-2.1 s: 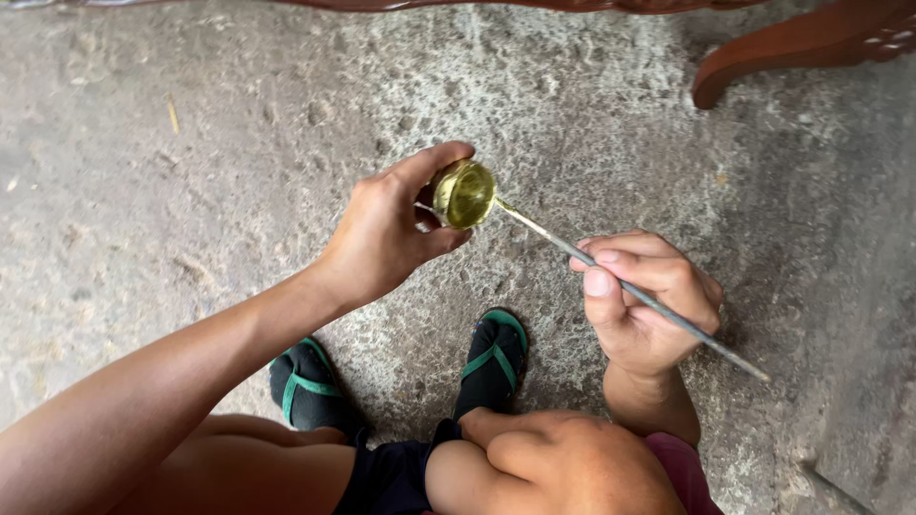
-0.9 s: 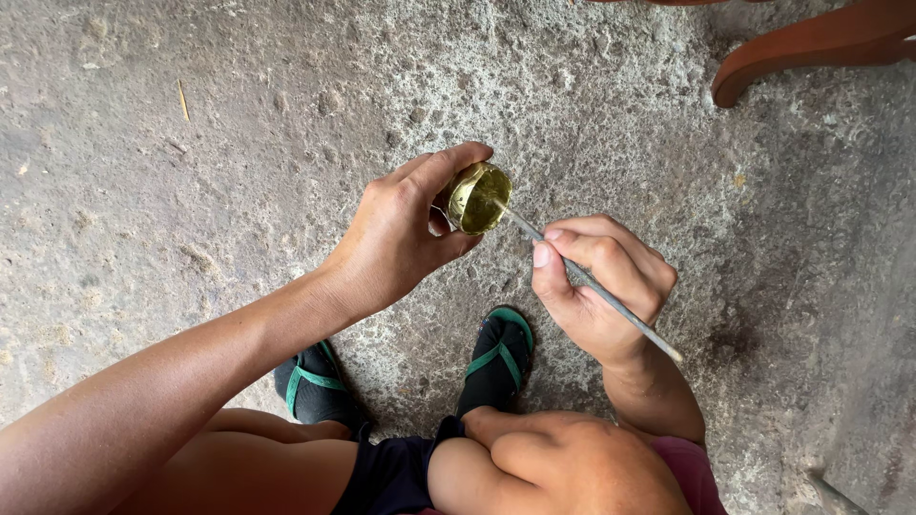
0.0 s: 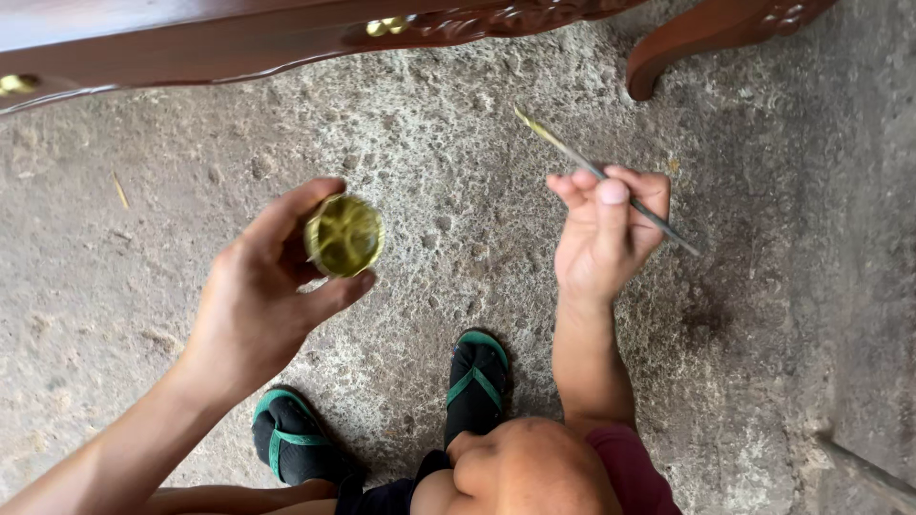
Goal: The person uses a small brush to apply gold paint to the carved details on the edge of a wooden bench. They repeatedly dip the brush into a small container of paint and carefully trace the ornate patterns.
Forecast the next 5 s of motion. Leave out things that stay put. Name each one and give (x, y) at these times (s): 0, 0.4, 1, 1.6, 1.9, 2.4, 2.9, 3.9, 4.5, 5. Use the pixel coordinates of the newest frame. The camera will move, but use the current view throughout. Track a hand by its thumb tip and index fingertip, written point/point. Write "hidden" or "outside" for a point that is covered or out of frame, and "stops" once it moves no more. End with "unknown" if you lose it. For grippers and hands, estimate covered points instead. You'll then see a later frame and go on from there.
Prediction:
small cup of gold paint: (343, 236) (318, 270) (306, 263) (303, 263) (300, 265) (295, 268) (289, 268) (296, 262) stops
thin grey paintbrush: (607, 180) (591, 145) (605, 141) (598, 142) (601, 142) (618, 133) (658, 139) (626, 143) (637, 135) (632, 137)
left hand: (368, 279)/(336, 183) (336, 311)/(306, 217) (326, 304)/(295, 211) (326, 302)/(292, 211) (323, 304)/(290, 213) (318, 309)/(285, 217) (313, 310)/(279, 218) (328, 301)/(280, 213) stops
right hand: (613, 179)/(614, 174) (577, 146)/(602, 132) (593, 142)/(621, 130) (581, 138)/(604, 128) (583, 136)/(605, 126) (602, 138)/(628, 124) (654, 149)/(676, 139) (630, 152)/(645, 141) (640, 148)/(655, 139) (641, 149)/(654, 140)

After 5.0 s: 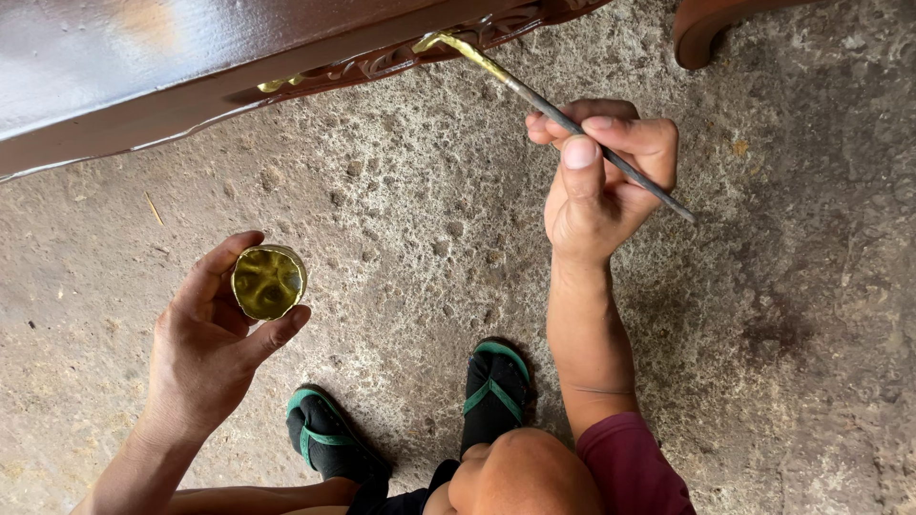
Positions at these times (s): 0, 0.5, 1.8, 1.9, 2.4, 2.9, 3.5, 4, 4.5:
small cup of gold paint: (268, 282) (266, 284) (334, 284) (323, 290) (321, 277) (303, 272) (291, 273) stops
thin grey paintbrush: (570, 127) (563, 133) (408, 339) (414, 334) (457, 307) (537, 256) (548, 151) (542, 153) (565, 141)
left hand: (297, 316)/(256, 239) (297, 318)/(255, 242) (343, 321)/(320, 244) (340, 319)/(307, 245) (339, 314)/(308, 234) (328, 311)/(293, 225) (318, 307)/(281, 229) stops
right hand: (580, 141)/(601, 127) (566, 141)/(587, 128) (368, 310)/(379, 308) (370, 309)/(384, 304) (439, 309)/(451, 295) (535, 264)/(553, 255) (541, 166)/(573, 147) (532, 165)/(561, 144) (556, 157)/(583, 141)

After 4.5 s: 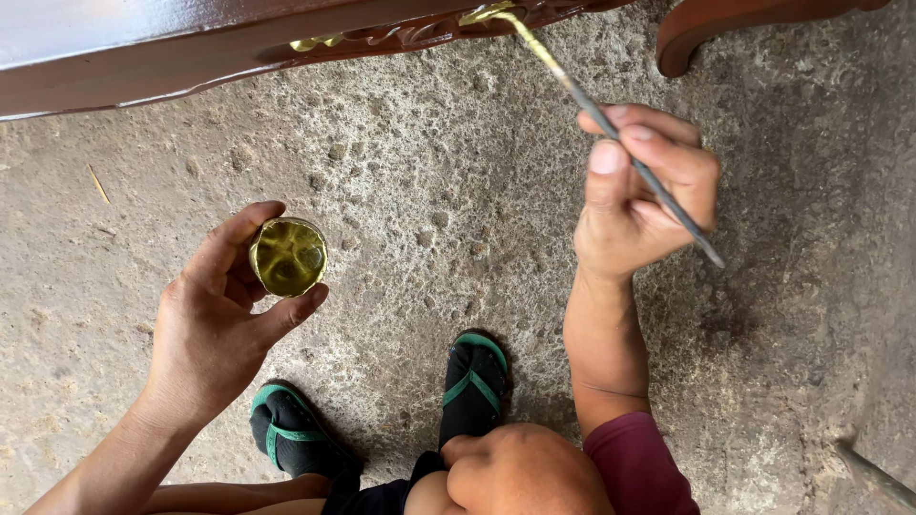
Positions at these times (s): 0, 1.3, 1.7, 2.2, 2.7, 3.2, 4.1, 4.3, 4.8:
small cup of gold paint: (288, 256) (284, 255) (281, 255) (281, 257) (319, 256) (305, 268) (319, 257) (310, 257) (317, 242)
thin grey paintbrush: (617, 137) (600, 150) (593, 151) (596, 145) (449, 341) (410, 324) (472, 247) (463, 239) (484, 229)
left hand: (316, 293)/(278, 209) (312, 294)/(272, 209) (309, 294)/(268, 208) (309, 294)/(272, 207) (334, 293)/(304, 210) (323, 301)/(290, 219) (336, 297)/(304, 212) (330, 294)/(292, 207) (340, 284)/(299, 187)
right hand: (608, 152)/(633, 139) (606, 168)/(623, 160) (601, 170)/(613, 165) (605, 159)/(613, 166) (415, 322)/(428, 315) (367, 300)/(375, 293) (470, 241)/(464, 236) (472, 232)/(466, 227) (490, 224)/(486, 221)

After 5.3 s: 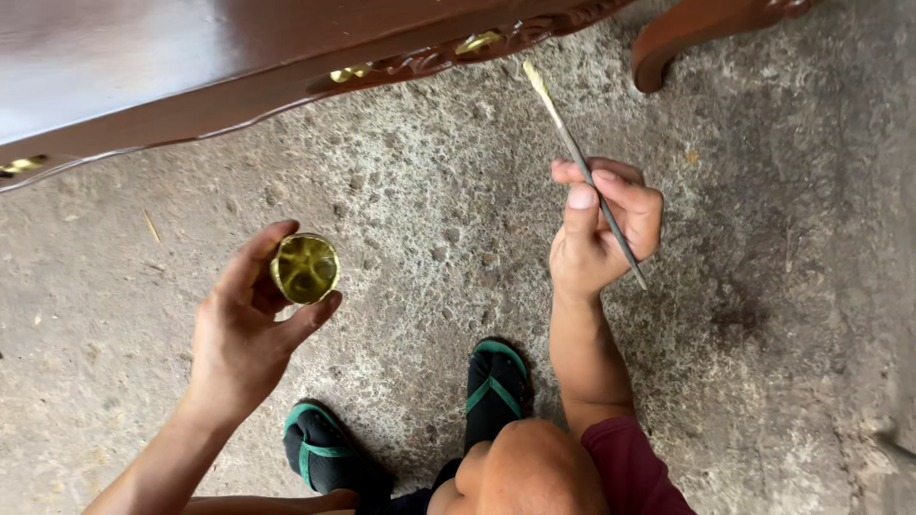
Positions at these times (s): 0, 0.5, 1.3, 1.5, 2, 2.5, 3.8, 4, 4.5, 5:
small cup of gold paint: (305, 267) (304, 271) (302, 274) (300, 274) (298, 276) (298, 279) (300, 277) (342, 269) (335, 280) (337, 277)
thin grey paintbrush: (585, 173) (566, 161) (574, 156) (578, 161) (584, 150) (598, 165) (595, 231) (503, 322) (431, 316) (465, 268)
left hand: (332, 297)/(290, 222) (328, 305)/(292, 230) (328, 306)/(293, 235) (326, 306)/(292, 235) (322, 309)/(287, 238) (320, 312)/(287, 238) (325, 311)/(293, 237) (354, 307)/(328, 234) (349, 310)/(322, 243) (349, 309)/(323, 239)
right hand: (582, 187)/(601, 180) (566, 179)/(587, 164) (572, 175)/(593, 161) (576, 180)/(597, 166) (584, 171)/(600, 158) (596, 176)/(616, 163) (596, 237)/(613, 220) (473, 314)/(491, 297) (390, 299)/(399, 289) (438, 266)/(447, 261)

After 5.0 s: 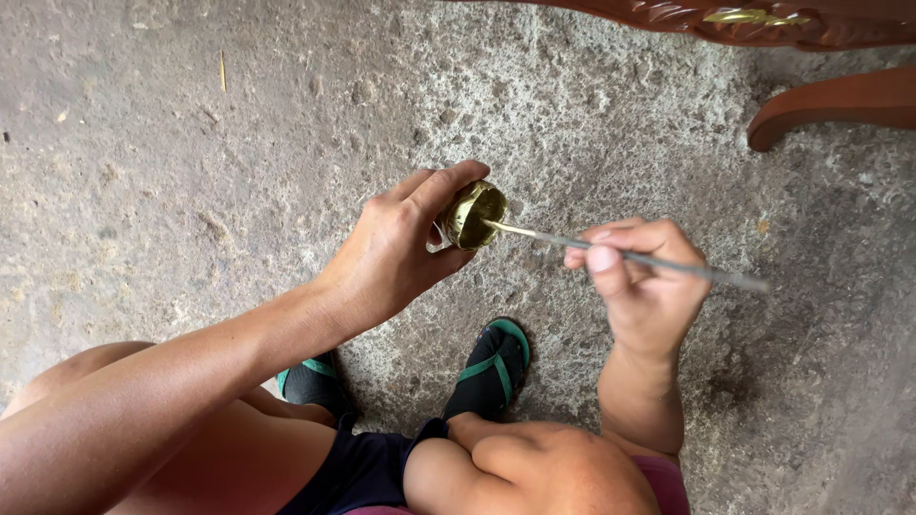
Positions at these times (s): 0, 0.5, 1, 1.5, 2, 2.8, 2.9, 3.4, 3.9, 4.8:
small cup of gold paint: (475, 215) (466, 207) (434, 202) (429, 201) (433, 203) (437, 201) (436, 203) (438, 191) (475, 196) (472, 203)
thin grey paintbrush: (625, 255) (733, 239) (768, 188) (768, 187) (773, 205) (760, 196) (753, 190) (751, 189) (734, 302) (678, 325)
left hand: (469, 251)/(482, 169) (475, 254)/(471, 155) (449, 244)/(433, 157) (442, 243)/(430, 156) (443, 245)/(434, 159) (447, 245)/(437, 156) (446, 246)/(436, 157) (451, 236)/(442, 150) (481, 250)/(486, 151) (475, 265)/(486, 156)
right hand: (596, 243)/(602, 240) (727, 240)/(734, 231) (751, 201)/(778, 205) (754, 199)/(780, 200) (758, 211)/(780, 215) (748, 201)/(767, 206) (745, 195)/(763, 202) (733, 205)/(757, 209) (720, 299)/(743, 288) (654, 317)/(672, 298)

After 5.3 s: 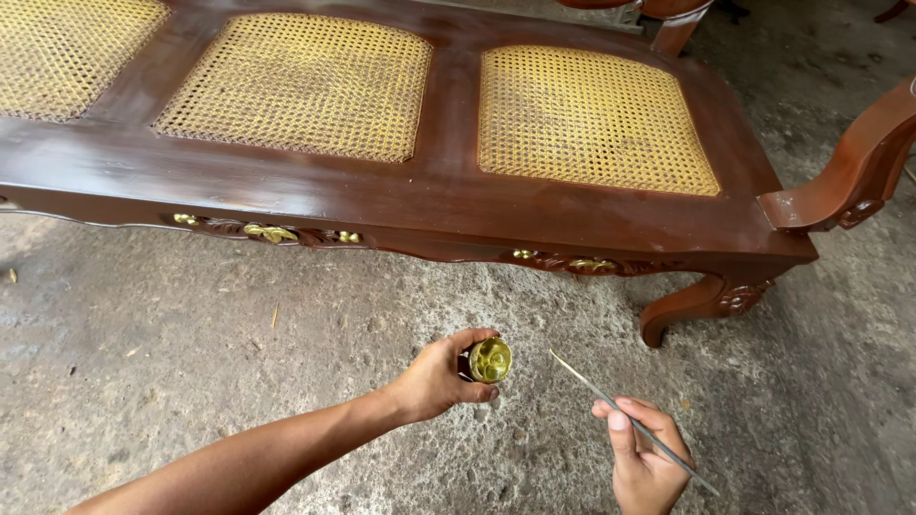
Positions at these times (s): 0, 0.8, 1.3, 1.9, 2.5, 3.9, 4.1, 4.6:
small cup of gold paint: (487, 360) (485, 360) (485, 359) (488, 354) (490, 354) (518, 345) (525, 302) (549, 115)
thin grey paintbrush: (634, 422) (629, 417) (634, 417) (633, 417) (633, 416) (717, 351) (875, 278) outside
left hand: (494, 398)/(492, 336) (493, 395)/(488, 335) (495, 392)/(490, 332) (495, 388)/(491, 329) (496, 389)/(492, 331) (518, 381)/(528, 312) (523, 334)/(534, 269) (562, 134)/(547, 98)
right hand: (616, 413)/(622, 402) (617, 413)/(620, 404) (618, 409)/(620, 400) (616, 412)/(620, 400) (617, 411)/(620, 399) (737, 362)/(729, 353) (871, 275)/(882, 273) outside

